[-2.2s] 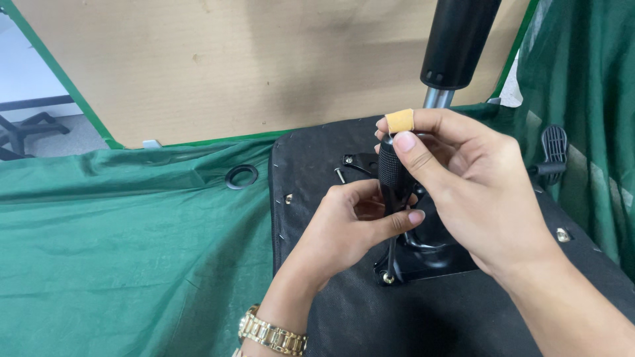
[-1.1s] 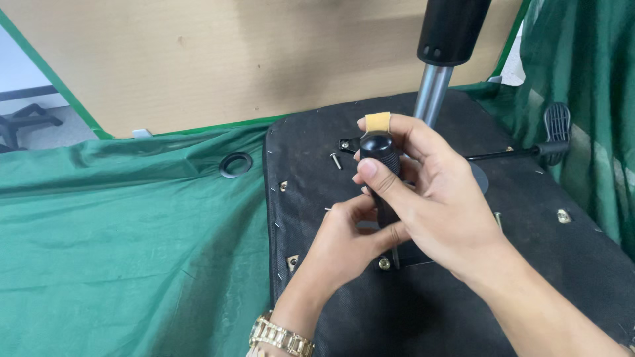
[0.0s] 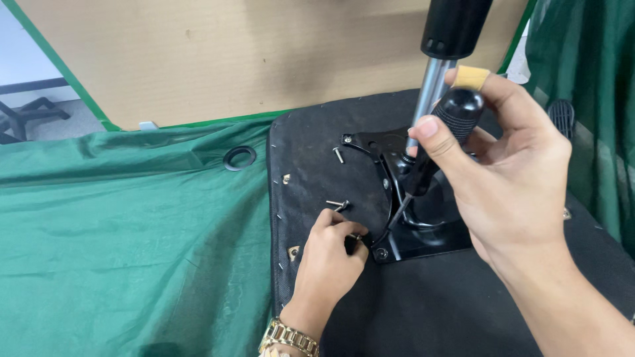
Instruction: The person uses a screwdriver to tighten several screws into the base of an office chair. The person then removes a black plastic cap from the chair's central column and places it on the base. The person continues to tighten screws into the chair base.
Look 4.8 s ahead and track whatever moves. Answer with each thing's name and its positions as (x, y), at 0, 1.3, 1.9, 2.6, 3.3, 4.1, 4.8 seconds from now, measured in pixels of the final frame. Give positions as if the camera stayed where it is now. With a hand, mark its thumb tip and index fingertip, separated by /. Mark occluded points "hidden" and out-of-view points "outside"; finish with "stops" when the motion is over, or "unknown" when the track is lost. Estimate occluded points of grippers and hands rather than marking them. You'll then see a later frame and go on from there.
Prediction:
black-handled screwdriver: (429, 162) (603, 146) (547, 156) (540, 153) (526, 158) (525, 150) (535, 143)
silver screw: (356, 237) (379, 234) hidden hidden hidden hidden hidden
silver screw: hidden (525, 230) (525, 230) (489, 221) (478, 223) (502, 225) (510, 220)
left hand: (362, 244)/(365, 230) (477, 163)/(489, 153) (553, 184)/(539, 168) (512, 193)/(512, 168) (540, 206)/(498, 179) (557, 176)/(523, 151) (553, 173)/(511, 144)
right hand: (417, 120)/(443, 78) (626, 98)/outside (534, 131)/(543, 98) (561, 124)/(576, 86) (550, 112)/(539, 79) (548, 96)/(533, 81) (565, 92)/(554, 75)

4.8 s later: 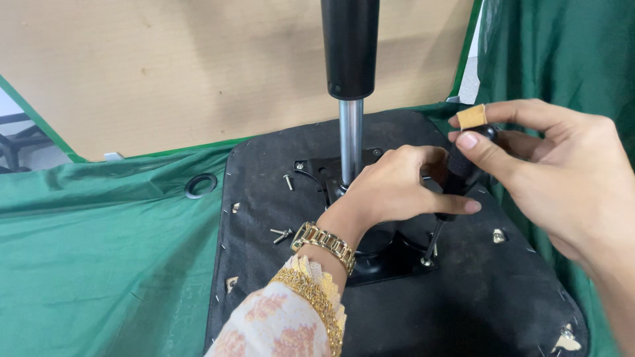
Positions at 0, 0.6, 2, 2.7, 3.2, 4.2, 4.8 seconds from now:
left hand: (471, 214)/(444, 179) (464, 224)/(450, 185) (461, 224)/(444, 200) (461, 212)/(443, 190) (463, 217)/(440, 192) (465, 225)/(444, 205) (459, 228)/(435, 205)
right hand: (470, 138)/(465, 120) (463, 140)/(463, 120) (429, 146)/(435, 133) (459, 127)/(450, 115) (448, 143)/(445, 127) (450, 147)/(450, 130) (454, 142)/(458, 127)

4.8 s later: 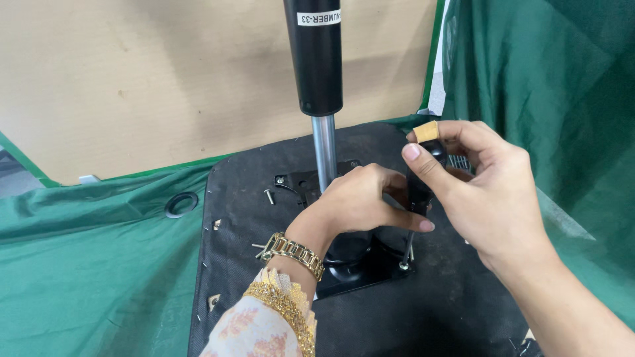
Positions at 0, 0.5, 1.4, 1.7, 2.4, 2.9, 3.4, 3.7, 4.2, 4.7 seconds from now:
silver screw: (404, 266) (403, 267) (401, 266) (401, 264) (397, 267) (390, 267) (388, 269) (389, 267) (395, 266) (395, 264)
left hand: (425, 234)/(405, 213) (423, 236)/(405, 210) (426, 227)/(406, 205) (430, 226)/(408, 204) (429, 228)/(415, 202) (428, 230)/(420, 198) (434, 218)/(417, 193) (433, 222)/(416, 200) (429, 214)/(419, 190) (429, 207)/(417, 186)
right hand: (412, 154)/(416, 140) (412, 155)/(414, 138) (417, 149)/(416, 136) (420, 147)/(420, 134) (431, 142)/(421, 131) (438, 138)/(430, 132) (421, 139)/(422, 126) (439, 135)/(431, 128) (431, 128)/(425, 122) (430, 134)/(420, 121)

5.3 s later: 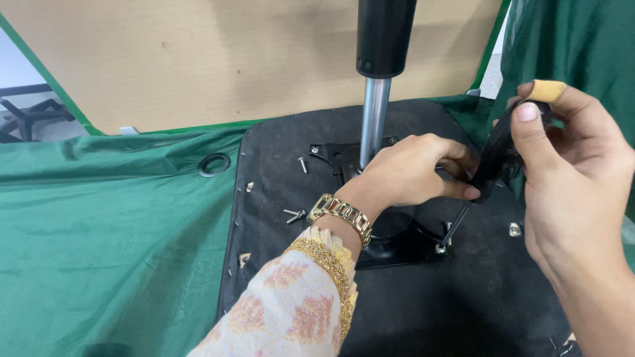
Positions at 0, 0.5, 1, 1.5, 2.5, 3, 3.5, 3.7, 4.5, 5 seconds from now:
black-handled screwdriver: (490, 169) (493, 172) (482, 173) (480, 169) (484, 170) (483, 174) (485, 170) (481, 169) stops
left hand: (480, 200)/(476, 170) (485, 208)/(471, 180) (491, 207)/(466, 173) (488, 206)/(471, 168) (491, 212)/(470, 186) (492, 201)/(471, 177) (489, 200)/(461, 178) (494, 203)/(474, 167) (486, 205)/(461, 176) (480, 198)/(467, 169)
right hand: (519, 109)/(525, 89) (518, 107)/(522, 92) (503, 105)/(501, 89) (509, 111)/(501, 94) (527, 106)/(512, 101) (511, 105)/(506, 97) (507, 104)/(508, 97) (521, 99)/(501, 95) (481, 113)/(490, 91) (495, 101)/(501, 86)

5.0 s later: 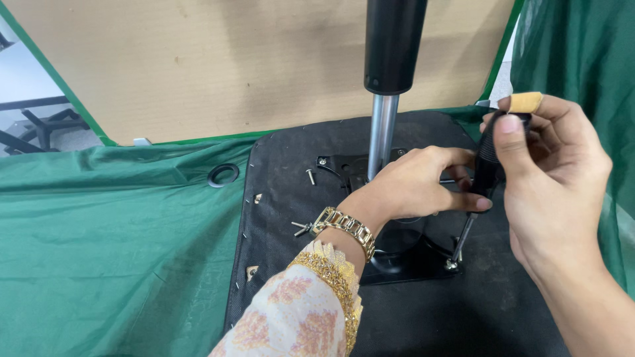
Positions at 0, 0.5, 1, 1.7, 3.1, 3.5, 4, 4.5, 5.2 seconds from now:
left hand: (486, 212)/(473, 182) (495, 218)/(478, 174) (493, 227)/(469, 201) (484, 228)/(464, 196) (493, 222)/(479, 179) (491, 223)/(472, 201) (493, 234)/(474, 200) (484, 236)/(470, 192) (490, 227)/(486, 178)
right hand: (500, 117)/(506, 102) (516, 118)/(510, 108) (510, 124)/(504, 111) (495, 132)/(509, 115) (545, 125)/(508, 122) (520, 128)/(497, 119) (501, 120)/(496, 116) (510, 124)/(502, 115) (527, 125)/(527, 112)

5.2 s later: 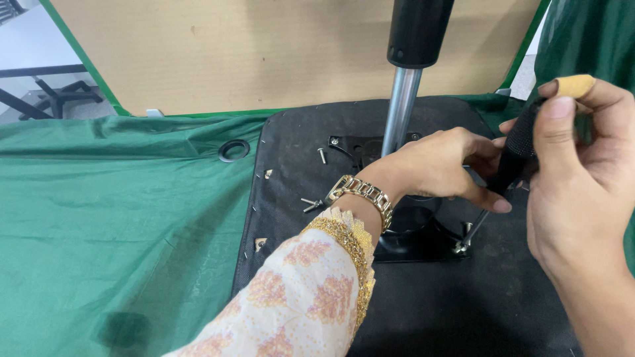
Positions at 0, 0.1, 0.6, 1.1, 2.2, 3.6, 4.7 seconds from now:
left hand: (504, 214)/(502, 166) (503, 217)/(502, 180) (501, 216)/(485, 176) (515, 207)/(478, 187) (504, 209)/(485, 185) (496, 217)/(490, 175) (500, 217)/(497, 180)
right hand: (558, 104)/(558, 92) (537, 100)/(546, 93) (538, 98)/(536, 95) (529, 105)/(542, 92) (556, 100)/(546, 91) (549, 99)/(553, 87) (564, 94)/(549, 82)

